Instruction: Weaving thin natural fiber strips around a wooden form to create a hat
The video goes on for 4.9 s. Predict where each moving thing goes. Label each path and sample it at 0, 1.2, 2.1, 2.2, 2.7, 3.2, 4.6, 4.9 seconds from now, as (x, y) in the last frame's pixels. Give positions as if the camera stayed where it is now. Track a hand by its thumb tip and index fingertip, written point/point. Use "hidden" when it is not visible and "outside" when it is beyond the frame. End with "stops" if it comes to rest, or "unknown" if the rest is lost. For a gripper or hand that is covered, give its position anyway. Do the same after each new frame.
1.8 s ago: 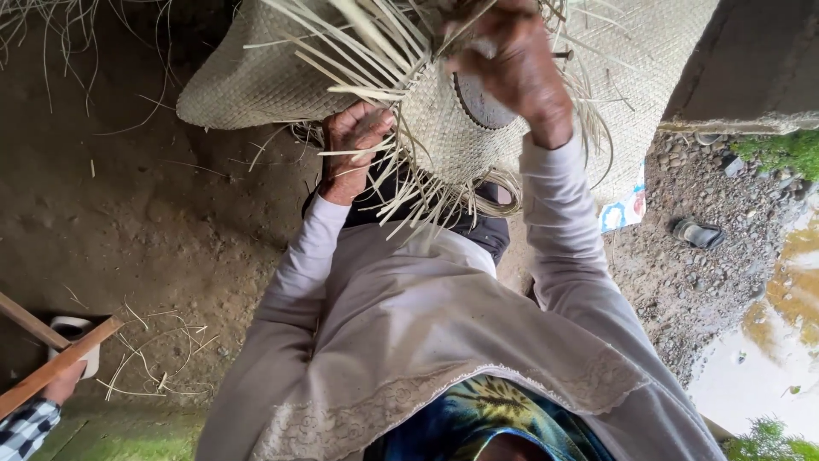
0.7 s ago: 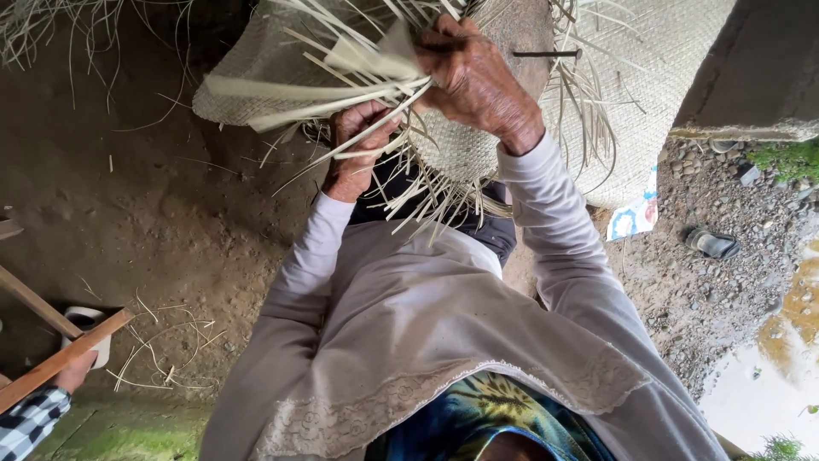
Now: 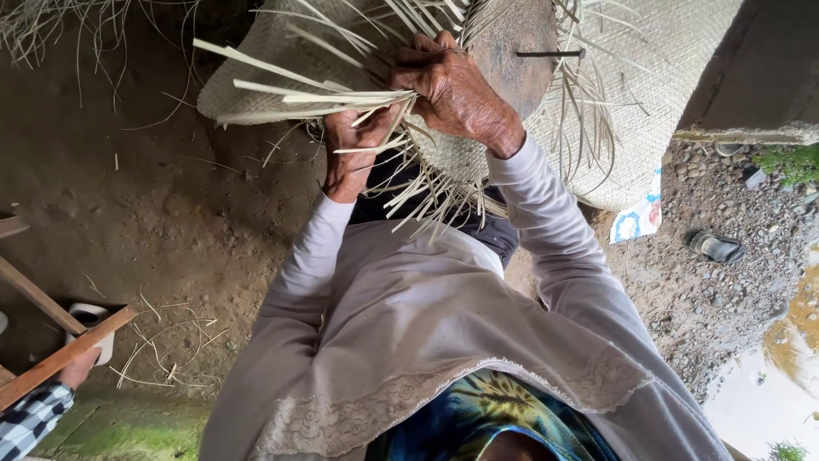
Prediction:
left hand: (396, 115)/(391, 100) (406, 116)/(402, 107) (411, 104)/(411, 99) (409, 104)/(409, 101) (400, 106)/(402, 101) (410, 99)/(407, 77) (386, 101)/(396, 77) (420, 100)/(410, 81)
right hand: (414, 111)/(397, 89) (403, 94)/(419, 76) (403, 69)/(421, 62) (400, 83)/(415, 60) (420, 100)/(418, 94) (417, 81)/(416, 68) (419, 73)/(419, 71) (424, 64)/(434, 69)

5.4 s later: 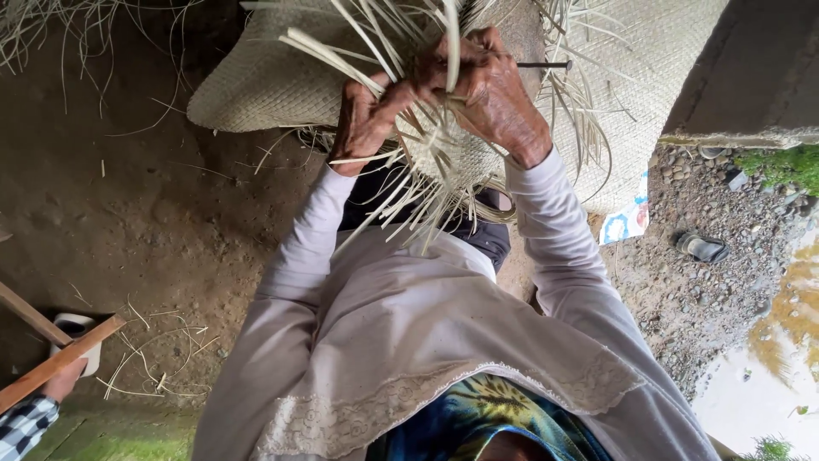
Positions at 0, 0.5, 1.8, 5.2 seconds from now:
left hand: (385, 89)/(408, 84) (385, 107)/(400, 88) (416, 92)/(411, 88) (410, 79)/(426, 75)
right hand: (412, 91)/(427, 93) (413, 73)/(432, 58) (421, 74)/(442, 74) (435, 76)/(445, 83)

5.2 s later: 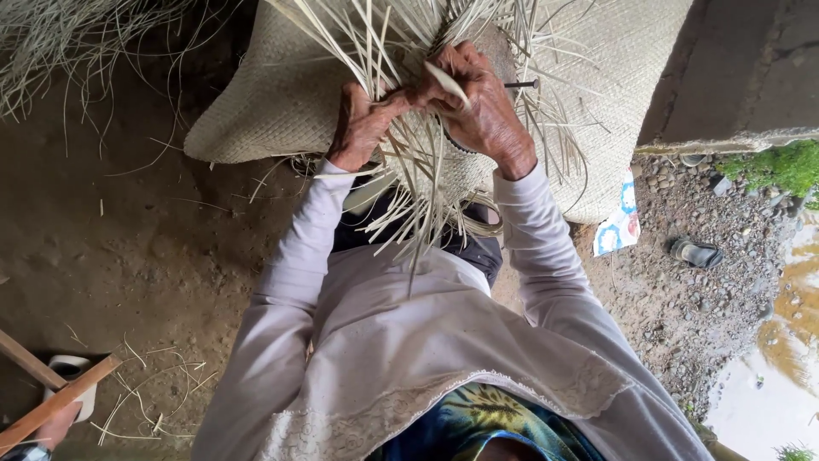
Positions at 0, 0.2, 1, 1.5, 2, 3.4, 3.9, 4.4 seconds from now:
left hand: (393, 102)/(407, 98) (398, 99)/(404, 97) (374, 88)/(404, 84) (403, 92)/(402, 101) (390, 92)/(402, 89) (408, 88)/(417, 91) (421, 80)/(397, 94) (418, 83)/(420, 82)
right hand: (412, 98)/(421, 104) (413, 71)/(418, 68) (423, 86)/(425, 92) (403, 82)/(429, 76) (418, 88)/(427, 90) (433, 51)/(435, 52) (434, 92)/(422, 101) (456, 68)/(448, 67)

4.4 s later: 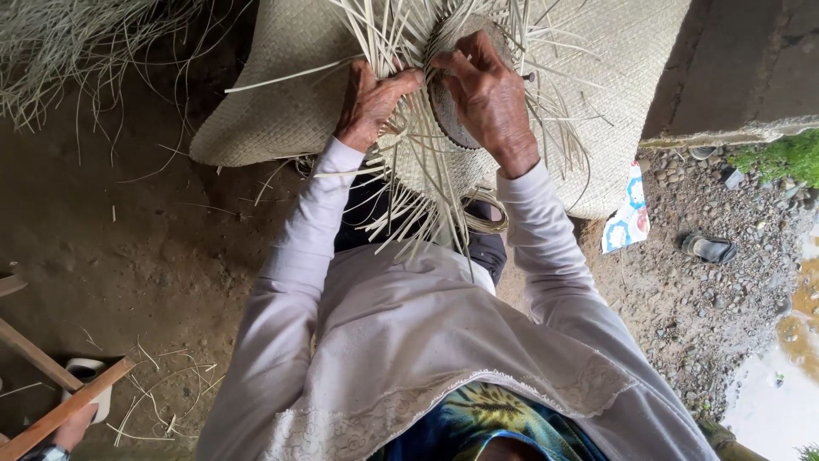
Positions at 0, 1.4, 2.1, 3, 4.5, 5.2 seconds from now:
partly woven straw hat with loose fiber strips: (413, 128) (408, 132) (408, 140) (403, 120) (425, 173) (423, 181)
left hand: (413, 81)/(414, 80) (397, 77)/(407, 80) (412, 78)/(405, 69) (357, 164)/(356, 103) (364, 146)/(364, 148) (369, 155)/(366, 150)
right hand: (448, 65)/(440, 64) (411, 102)/(423, 51) (406, 96)/(416, 97) (324, 188)/(326, 179) (386, 138)/(366, 120) (386, 139)/(367, 126)

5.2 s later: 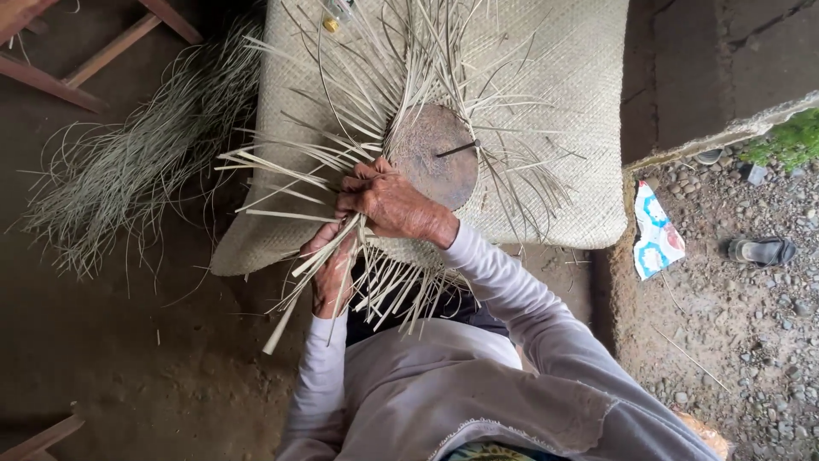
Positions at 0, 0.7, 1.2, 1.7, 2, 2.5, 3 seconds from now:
partly woven straw hat with loose fiber strips: (404, 243) (402, 248) (404, 243) (401, 239) (405, 233) (397, 226) (401, 218)
left hand: (355, 230)/(352, 227) (349, 223)/(346, 221) (354, 215)/(355, 217) (347, 219)/(344, 213) (353, 208)/(353, 214) (349, 214)/(344, 205) (362, 203)/(363, 197)
right hand: (361, 216)/(341, 210) (341, 213)/(340, 212) (354, 209)/(360, 210) (349, 208)/(349, 199) (373, 213)/(362, 212) (348, 202)/(360, 188) (359, 175)/(358, 165)

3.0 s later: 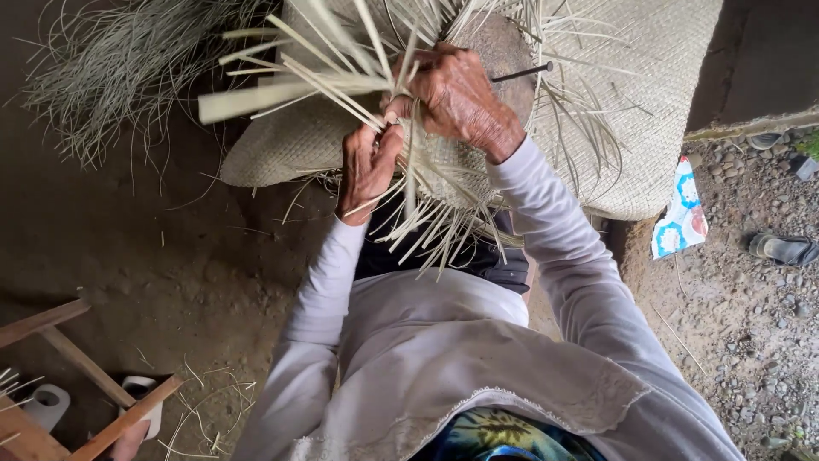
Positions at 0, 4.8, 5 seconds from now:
partly woven straw hat with loose fiber strips: (438, 156) (436, 139) (430, 136)
left hand: (396, 133)/(397, 126) (413, 83)/(409, 94) (421, 90)/(411, 76)
right hand: (399, 98)/(399, 86) (400, 75)/(411, 53) (413, 71)/(421, 67)

